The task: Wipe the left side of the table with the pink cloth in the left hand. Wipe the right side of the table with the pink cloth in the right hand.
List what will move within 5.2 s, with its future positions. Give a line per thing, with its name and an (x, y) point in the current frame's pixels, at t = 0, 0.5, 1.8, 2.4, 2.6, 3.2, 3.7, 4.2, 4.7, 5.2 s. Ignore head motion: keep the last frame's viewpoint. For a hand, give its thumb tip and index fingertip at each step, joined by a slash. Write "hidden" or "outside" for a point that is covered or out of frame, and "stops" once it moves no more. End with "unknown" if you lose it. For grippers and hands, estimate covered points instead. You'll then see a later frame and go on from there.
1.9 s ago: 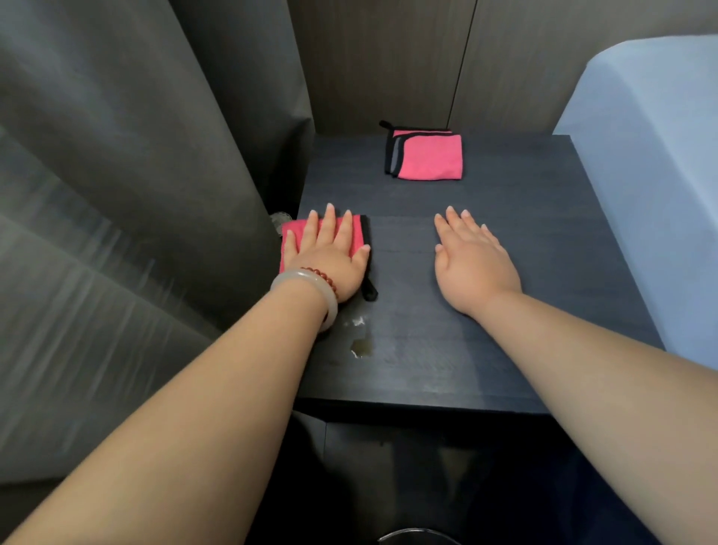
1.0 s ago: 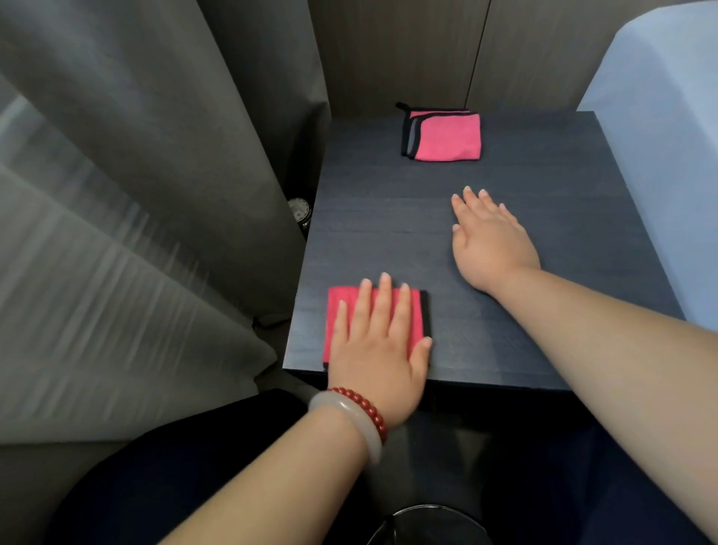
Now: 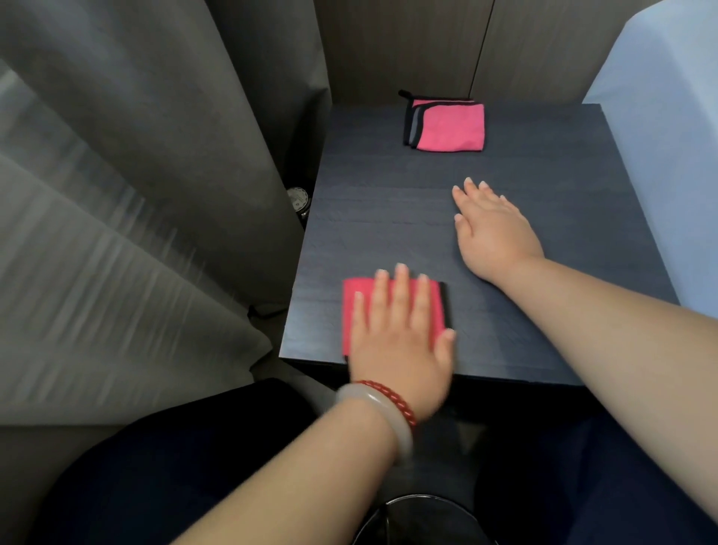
dark pink folded cloth with black trim: (395, 320) (358, 298) (366, 231) (366, 158) (366, 128) stops
bright pink folded cloth with black trim: (445, 126) (445, 126) (445, 126) (445, 126) (445, 126) (445, 126) (446, 125) (483, 163) (458, 146) (446, 142)
left hand: (446, 327)/(417, 273) (404, 290)/(373, 244) (409, 229)/(391, 189) (403, 180)/(386, 151) (391, 147)/(383, 122) (402, 178)/(385, 151) (401, 177)/(387, 150) (402, 176)/(388, 149) (402, 176)/(388, 148) (399, 176)/(394, 140)
right hand: (462, 212)/(458, 184) (464, 211)/(459, 184) (464, 212)/(458, 183) (464, 212)/(457, 185) (464, 212)/(457, 185) (461, 213)/(457, 187) (424, 127)/(437, 94) (470, 173)/(486, 161) (422, 147)/(421, 119) (408, 144)/(407, 120)

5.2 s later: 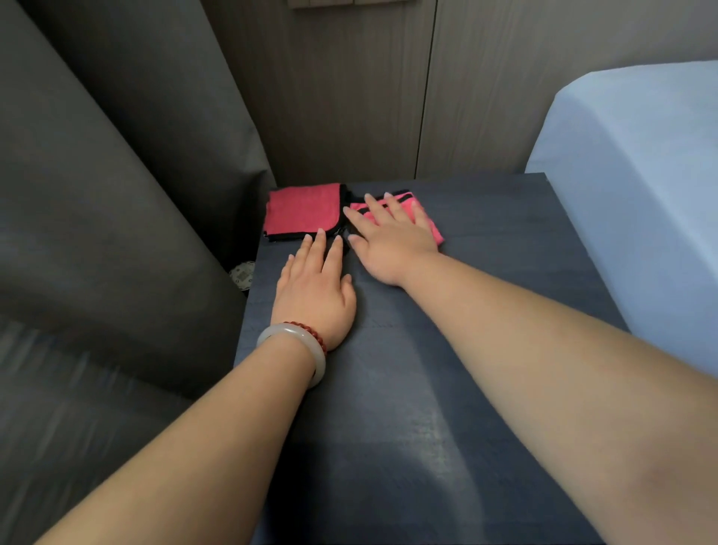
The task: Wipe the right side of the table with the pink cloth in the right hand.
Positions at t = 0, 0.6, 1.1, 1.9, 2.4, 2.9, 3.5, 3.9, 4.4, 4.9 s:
bright pink folded cloth with black trim: (395, 222) (418, 231) (407, 235) (495, 239) (487, 250) (493, 253) (570, 274) (486, 290) (469, 323) (496, 356)
left hand: (344, 270)/(336, 230) (355, 260)/(339, 222) (357, 260)/(344, 224) (372, 262)/(350, 229) (381, 275)/(361, 238) (376, 276)/(362, 240) (378, 272)/(364, 241) (377, 266)/(365, 247) (376, 290)/(365, 256) (384, 338)/(373, 290)
right hand: (353, 231)/(350, 203) (381, 238)/(375, 212) (363, 241)/(360, 212) (457, 235)/(459, 207) (448, 254)/(444, 222) (452, 253)/(453, 221) (524, 266)/(532, 237) (445, 292)/(444, 252) (427, 327)/(425, 281) (450, 363)/(448, 311)

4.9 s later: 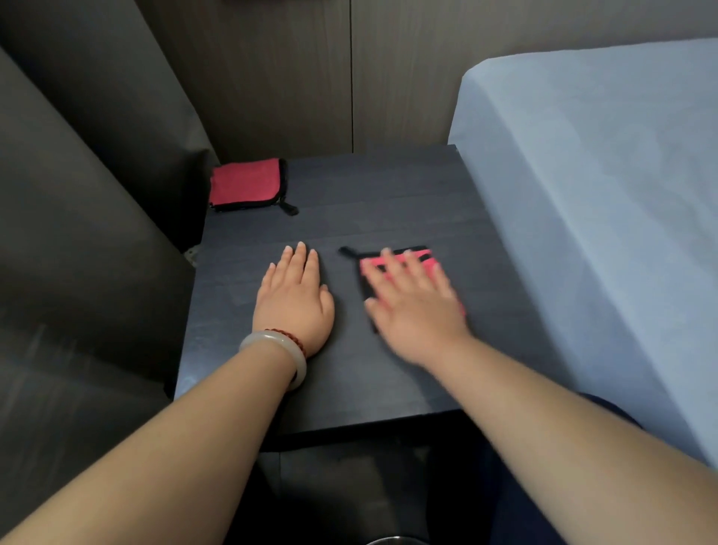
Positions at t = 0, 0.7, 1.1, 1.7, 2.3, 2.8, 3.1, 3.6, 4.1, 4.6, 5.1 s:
bright pink folded cloth with black trim: (409, 287) (501, 292) (454, 320) (477, 335) (506, 329) (496, 341) (360, 368) (360, 350) (361, 335) (355, 289) (342, 213)
left hand: (320, 281)/(309, 244) (319, 282)/(309, 246) (318, 291)/(308, 254) (316, 298)/(307, 259) (317, 296)/(307, 257) (308, 298)/(306, 261) (274, 297)/(267, 260) (275, 294)/(268, 257) (277, 282)/(266, 243) (279, 233)/(265, 203) (280, 235)/(270, 207)
right hand: (373, 294)/(371, 255) (463, 290)/(471, 256) (414, 325)/(414, 282) (436, 334)/(440, 290) (471, 324)/(479, 284) (460, 332)/(473, 290) (314, 391)/(316, 344) (315, 359)/(318, 311) (316, 348)/(321, 303) (313, 298)/(318, 258) (307, 214)/(315, 188)

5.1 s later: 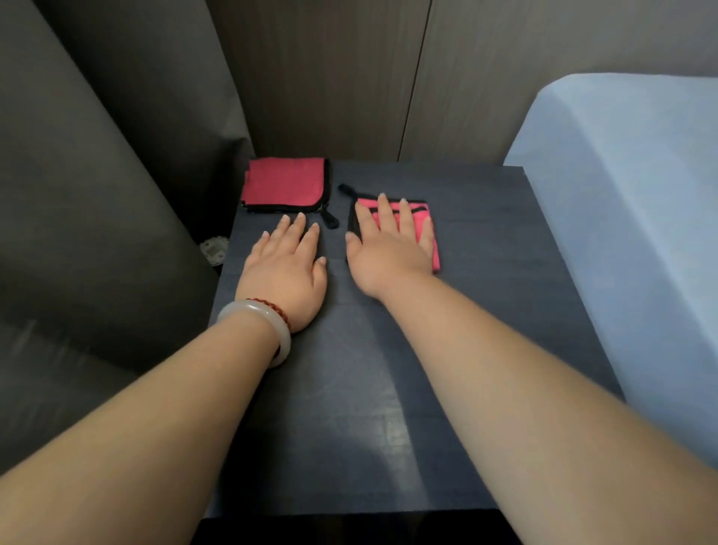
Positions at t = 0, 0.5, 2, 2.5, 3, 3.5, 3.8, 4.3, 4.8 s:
dark pink folded cloth with black trim: (285, 184) (285, 184) (285, 184) (285, 184) (285, 184) (285, 184) (288, 183) (376, 181) (413, 183)
bright pink folded cloth with black trim: (393, 233) (380, 196) (381, 339) (367, 376) (383, 442) (428, 319) stops
left hand: (320, 251)/(311, 216) (319, 251)/(313, 215) (286, 283)/(282, 242) (281, 283)/(279, 250) (276, 293)/(275, 255) (298, 243)/(285, 200) (335, 200)/(317, 168) (420, 193)/(408, 174) (426, 190)/(425, 175)
right hand: (353, 229)/(363, 199) (342, 193)/(354, 168) (328, 353)/(330, 300) (313, 388)/(318, 330) (323, 470)/(332, 397) (382, 316)/(389, 271) (382, 330)/(387, 291) stops

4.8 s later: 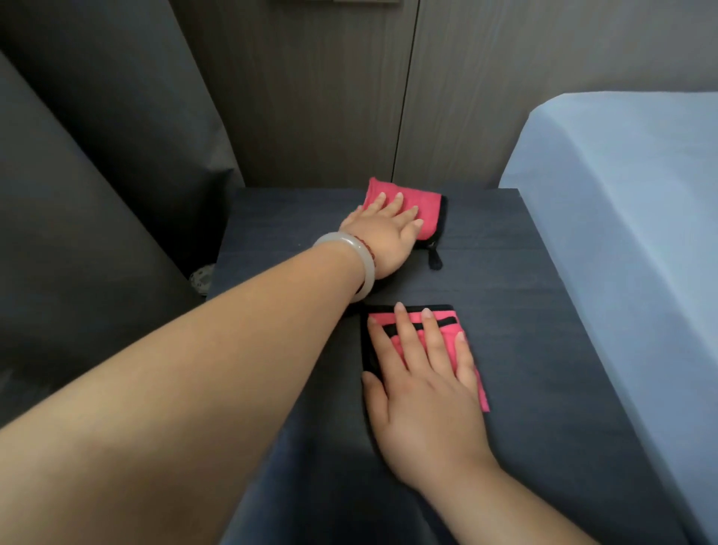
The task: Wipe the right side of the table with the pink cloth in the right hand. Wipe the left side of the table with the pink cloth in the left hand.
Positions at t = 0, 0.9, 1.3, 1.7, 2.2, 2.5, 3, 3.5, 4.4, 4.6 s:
bright pink folded cloth with black trim: (422, 357) (423, 360) (424, 363) (412, 373) (293, 316) (288, 234) (294, 208) (282, 211) (286, 262) (297, 333)
left hand: (416, 219)/(415, 203) (379, 242)/(384, 217) (305, 297)/(294, 260) (428, 401)/(422, 335) (330, 315)/(301, 268) (315, 233)/(299, 199) (323, 202)/(310, 174) (314, 209)/(299, 181) (325, 263)/(311, 227) (340, 337)/(330, 284)
right hand: (371, 375)/(376, 325) (371, 376)/(377, 323) (370, 377)/(386, 319) (456, 347)/(433, 301) (361, 304)/(371, 262) (363, 302)/(369, 261) (362, 301)/(368, 259) (363, 301)/(369, 259) (381, 304)/(383, 264) (384, 308)/(382, 267)

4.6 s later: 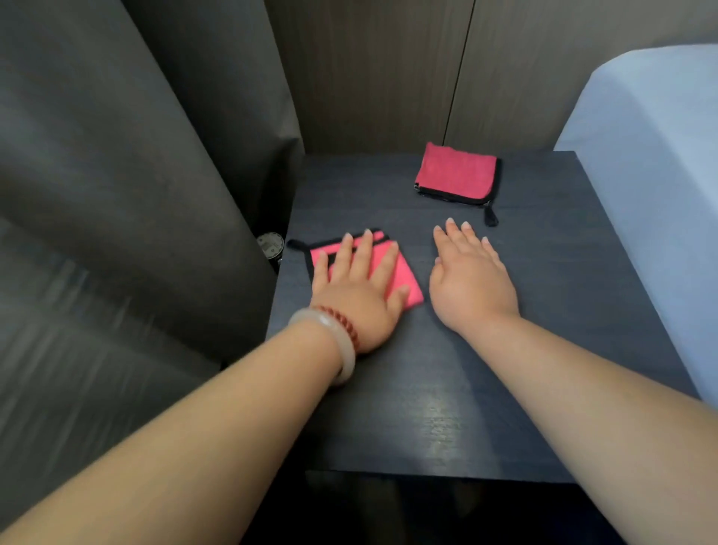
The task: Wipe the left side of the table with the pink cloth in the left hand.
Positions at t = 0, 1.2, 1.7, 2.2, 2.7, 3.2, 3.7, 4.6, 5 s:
bright pink folded cloth with black trim: (363, 278) (342, 320) (327, 334) (304, 352) (336, 354) (346, 304) (367, 329) (360, 208) (359, 192)
left hand: (402, 281)/(392, 236) (387, 323)/(370, 274) (371, 338)/(352, 287) (340, 355)/(323, 304) (379, 360)/(365, 305) (389, 310)/(375, 264) (409, 348)/(406, 290) (405, 227)/(384, 196) (389, 203)/(380, 178)
right hand: (442, 258)/(440, 223) (442, 274)/(446, 238) (444, 276)/(445, 240) (444, 275)/(445, 240) (445, 276)/(445, 240) (444, 276)/(445, 239) (445, 276)/(446, 240) (436, 253)/(445, 217) (426, 173)/(435, 148)

